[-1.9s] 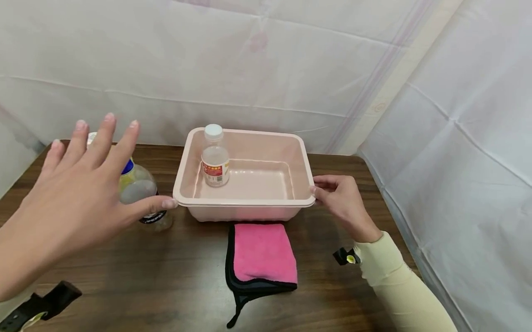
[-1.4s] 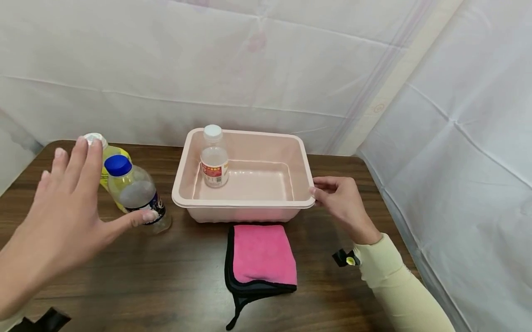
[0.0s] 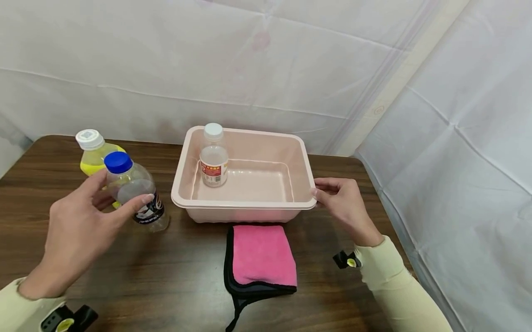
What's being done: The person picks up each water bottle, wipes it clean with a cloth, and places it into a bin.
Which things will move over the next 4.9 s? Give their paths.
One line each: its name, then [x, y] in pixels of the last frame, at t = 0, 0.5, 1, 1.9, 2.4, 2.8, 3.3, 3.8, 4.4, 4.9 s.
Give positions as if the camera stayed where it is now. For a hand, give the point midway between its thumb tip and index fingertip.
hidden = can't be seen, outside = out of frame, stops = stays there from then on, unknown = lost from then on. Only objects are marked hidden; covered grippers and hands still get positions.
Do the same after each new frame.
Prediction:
clear plastic bottle with blue cap: [140, 193] [140, 193] [136, 196] [144, 207] [153, 211] [157, 215] [168, 219] [180, 226] [198, 229] [202, 229]
left hand: [129, 192] [130, 193] [127, 194] [134, 210] [143, 215] [143, 227] [156, 223] [173, 226] [195, 227] [200, 229]

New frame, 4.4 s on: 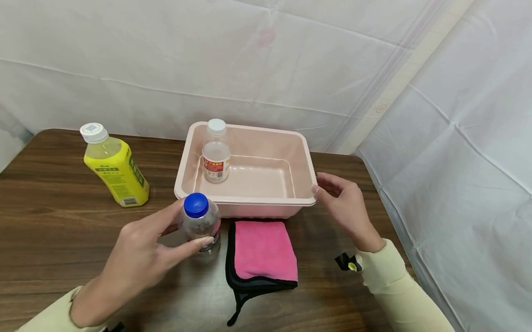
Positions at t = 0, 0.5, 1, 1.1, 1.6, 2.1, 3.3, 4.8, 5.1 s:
pink cloth with black trim: [263, 256] [263, 256] [263, 256] [263, 256] [262, 256] [259, 257] [232, 234] [233, 243] [232, 251]
right hand: [307, 182] [300, 187] [276, 216] [269, 227] [238, 255] [241, 255] [231, 214] [219, 236] [224, 250]

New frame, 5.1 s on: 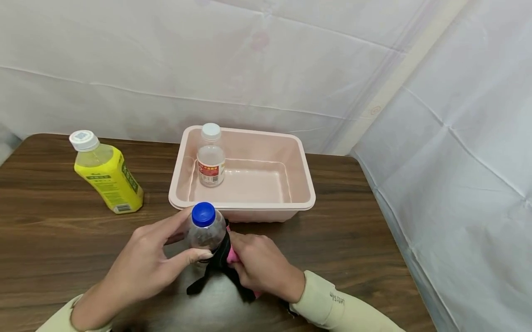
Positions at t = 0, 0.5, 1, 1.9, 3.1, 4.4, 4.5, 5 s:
pink cloth with black trim: [228, 256] [242, 259] [240, 235] [231, 239] [238, 235] [258, 253] [260, 259] [261, 264]
right hand: [220, 256] [239, 261] [226, 226] [217, 231] [223, 222] [239, 253] [233, 262] [232, 270]

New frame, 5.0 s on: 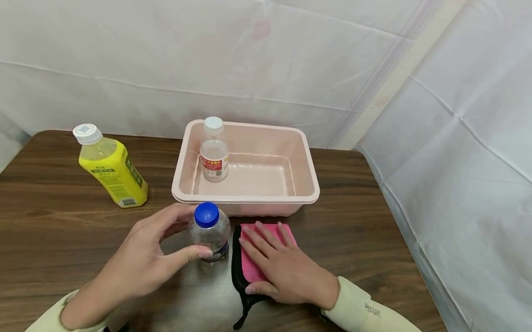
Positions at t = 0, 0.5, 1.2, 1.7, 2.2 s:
right hand: [235, 264] [254, 255] [284, 218] [298, 195] unknown

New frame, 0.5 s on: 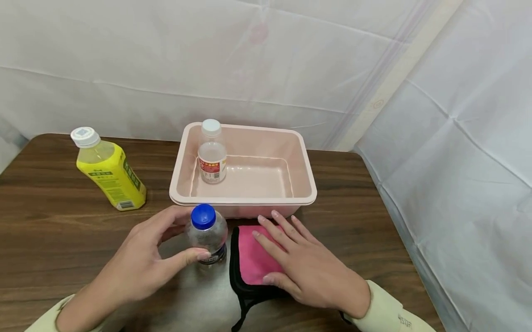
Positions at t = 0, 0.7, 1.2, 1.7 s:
right hand: [252, 256] [282, 219] [295, 196] unknown

